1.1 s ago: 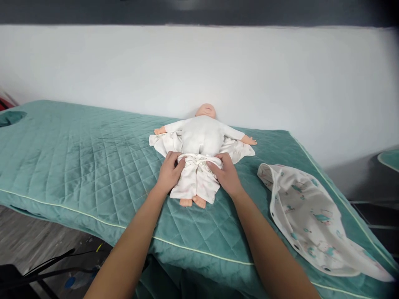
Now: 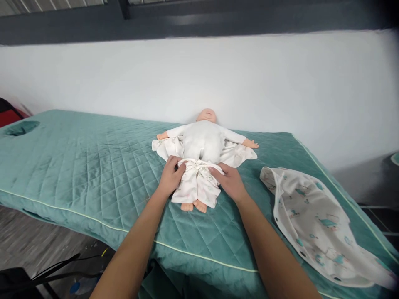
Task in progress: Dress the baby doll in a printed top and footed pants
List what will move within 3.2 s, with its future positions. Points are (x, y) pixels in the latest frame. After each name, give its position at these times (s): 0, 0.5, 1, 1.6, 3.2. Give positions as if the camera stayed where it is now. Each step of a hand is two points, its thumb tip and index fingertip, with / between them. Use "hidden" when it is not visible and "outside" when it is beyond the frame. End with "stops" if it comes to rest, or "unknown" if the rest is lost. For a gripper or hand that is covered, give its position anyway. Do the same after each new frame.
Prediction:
white printed baby pants: (198, 182) (199, 186) (199, 189) (198, 190) (202, 213)
left hand: (185, 162)/(185, 165) (185, 179)/(183, 182) (184, 179)/(183, 175) (184, 181)/(184, 179) (185, 211)/(183, 214)
right hand: (209, 168)/(217, 177) (209, 170)/(213, 173) (207, 191)/(212, 195) (198, 211)/(207, 189) (216, 221)/(220, 209)

